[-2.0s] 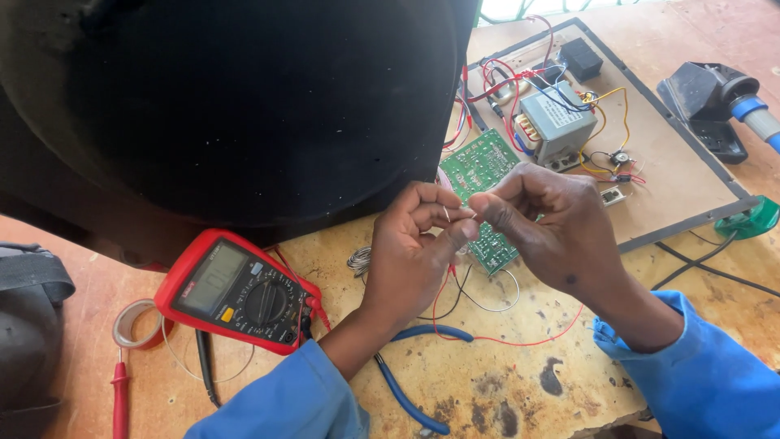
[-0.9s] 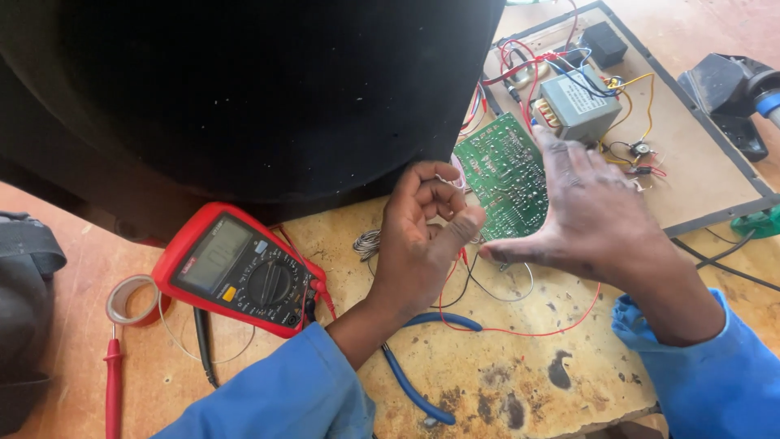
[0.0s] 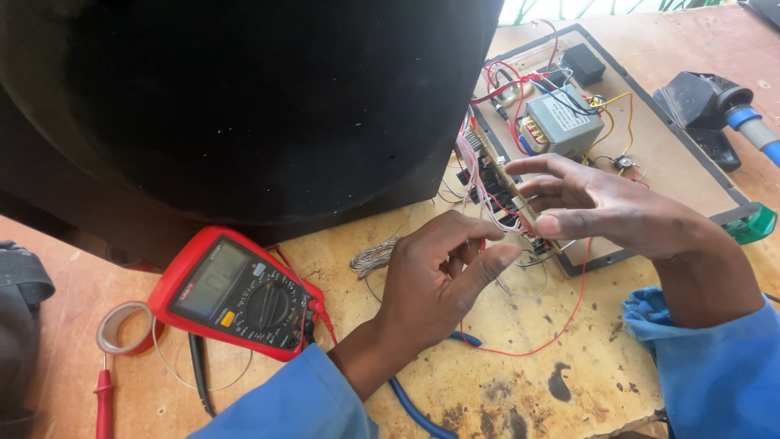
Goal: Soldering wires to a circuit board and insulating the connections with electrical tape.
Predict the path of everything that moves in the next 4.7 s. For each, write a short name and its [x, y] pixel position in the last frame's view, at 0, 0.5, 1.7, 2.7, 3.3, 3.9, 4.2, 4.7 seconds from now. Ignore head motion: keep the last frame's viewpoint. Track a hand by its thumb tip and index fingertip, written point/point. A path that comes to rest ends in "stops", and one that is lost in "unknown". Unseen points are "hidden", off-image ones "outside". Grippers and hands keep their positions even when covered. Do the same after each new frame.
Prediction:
green circuit board: [507, 189] [498, 190] [511, 195] [543, 191] [564, 174] [563, 181] [562, 181] [575, 168]
left hand: [509, 249]/[505, 243] [502, 242]/[495, 252] [499, 239]/[492, 244] [499, 240]/[488, 251] [469, 225]/[477, 224] [467, 240]/[454, 220] [461, 240]/[451, 239] [458, 301]/[451, 281]
right hand: [540, 223]/[502, 168] [532, 264]/[495, 169] [513, 272]/[500, 150] [569, 130]/[542, 145] [599, 119]/[576, 115] [592, 121]/[568, 124] [591, 125]/[570, 122] [609, 115]/[592, 111]

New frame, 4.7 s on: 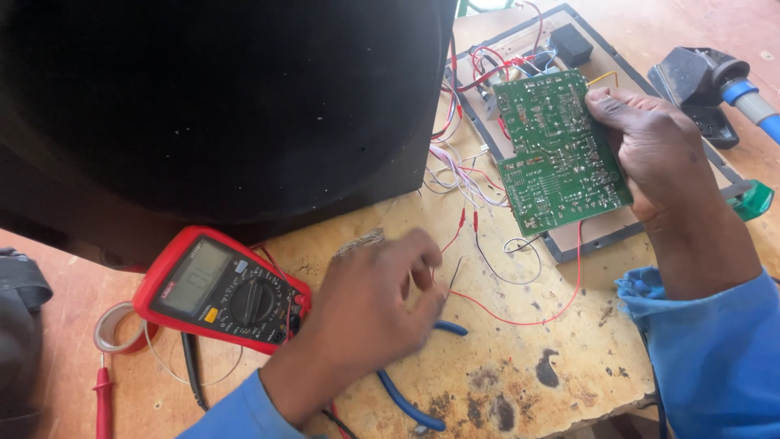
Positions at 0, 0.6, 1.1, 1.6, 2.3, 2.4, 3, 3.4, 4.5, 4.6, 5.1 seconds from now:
green circuit board: [559, 152] [576, 141] [538, 174] [526, 181] [519, 177] [521, 175] [524, 177] [513, 177] [507, 177] [507, 177] [530, 171]
left hand: [440, 290]/[433, 271] [439, 306]/[426, 311] [353, 279]/[348, 262] [468, 249]/[472, 217] [433, 221]/[449, 221] [437, 226]/[454, 216] [463, 275]/[474, 282] [459, 247]/[461, 247] [448, 237]/[447, 251] [450, 234]/[448, 247] [438, 239]/[429, 218]
right hand: [591, 96]/[575, 93] [599, 92]/[571, 90] [560, 117]/[544, 116] [547, 121]/[534, 128] [546, 116]/[516, 122] [543, 117]/[521, 115] [532, 123]/[511, 124] [547, 114]/[527, 127] [569, 118]/[566, 150] [568, 118]/[567, 149] [569, 106]/[546, 112]

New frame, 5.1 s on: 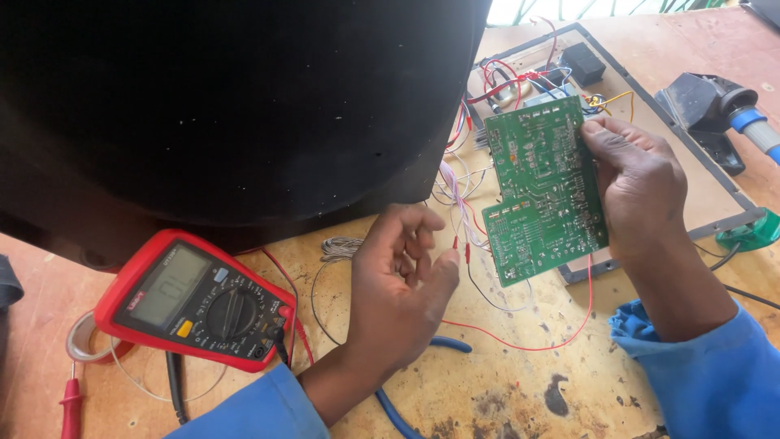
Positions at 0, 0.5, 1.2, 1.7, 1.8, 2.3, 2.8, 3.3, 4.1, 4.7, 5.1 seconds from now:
green circuit board: [545, 189] [540, 196] [534, 204] [532, 206] [533, 206] [532, 206] [533, 207] [530, 198] [536, 193] stops
short white wire piece: hidden hidden hidden hidden hidden hidden hidden [446, 223] [480, 252] [495, 291] hidden
left hand: [451, 255]/[443, 233] [459, 243]/[476, 217] [456, 223]/[438, 204] [444, 232]/[429, 225] [437, 231]/[429, 227] [458, 229]/[437, 226] [442, 240]/[439, 230] [453, 233]/[454, 214] [485, 256]/[494, 246] [497, 289]/[492, 280] [463, 281]/[448, 277]
right hand: [588, 125]/[564, 129] [581, 134]/[579, 153] [569, 134]/[557, 154] [566, 137]/[560, 161] [565, 138]/[562, 166] [564, 137]/[559, 164] [562, 138]/[558, 167] [563, 136]/[550, 161] [572, 131]/[563, 159] stops

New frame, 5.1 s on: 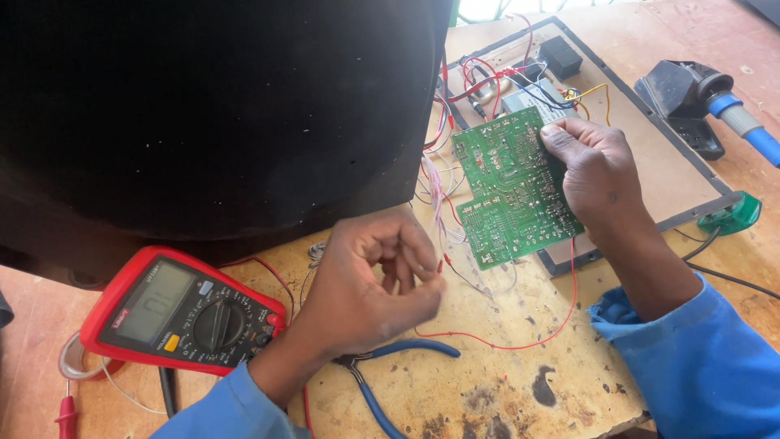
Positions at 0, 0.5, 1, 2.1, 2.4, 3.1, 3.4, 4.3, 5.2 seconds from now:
green circuit board: [516, 188] [519, 188] [532, 180] [534, 177] [529, 183] [520, 190] [516, 192] [505, 193] [484, 211]
red and black wires with taped ends: [453, 307] [453, 307] [453, 307] [454, 281] [441, 290] [432, 291] [429, 294] [437, 302] [431, 301]
left hand: [445, 281]/[429, 278] [417, 241]/[409, 236] [505, 300]/[495, 247] [467, 273]/[418, 312] [449, 241]/[431, 254] [431, 234]/[437, 256] [434, 241]/[430, 271] [463, 263]/[427, 303] [451, 256]/[427, 284]
right hand: [546, 129]/[539, 155] [548, 130]/[531, 144] [543, 136]/[533, 130] [548, 130]/[540, 127] [548, 129]/[532, 132] [542, 132]/[522, 141] [540, 134]/[524, 146] [533, 140]/[522, 155] [506, 165]/[519, 187]

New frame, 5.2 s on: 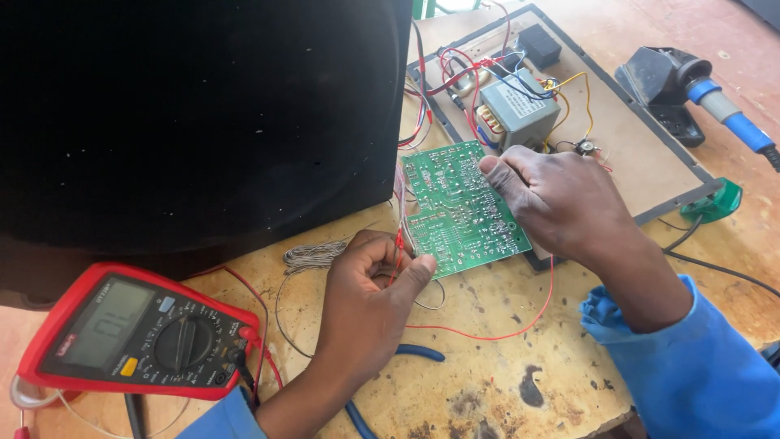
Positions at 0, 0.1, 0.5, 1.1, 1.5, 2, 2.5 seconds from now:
left hand: [431, 257]/[406, 288] [434, 256]/[405, 288] [428, 260]/[405, 284] [432, 279]/[409, 290] [431, 281]/[414, 285] [442, 276]/[412, 278] [433, 271]/[419, 274]
right hand: [485, 160]/[500, 182] [485, 167]/[515, 206] [494, 162]/[539, 205] [487, 166]/[529, 208] [489, 169]/[529, 210] [491, 166]/[523, 203] [475, 179]/[506, 209]

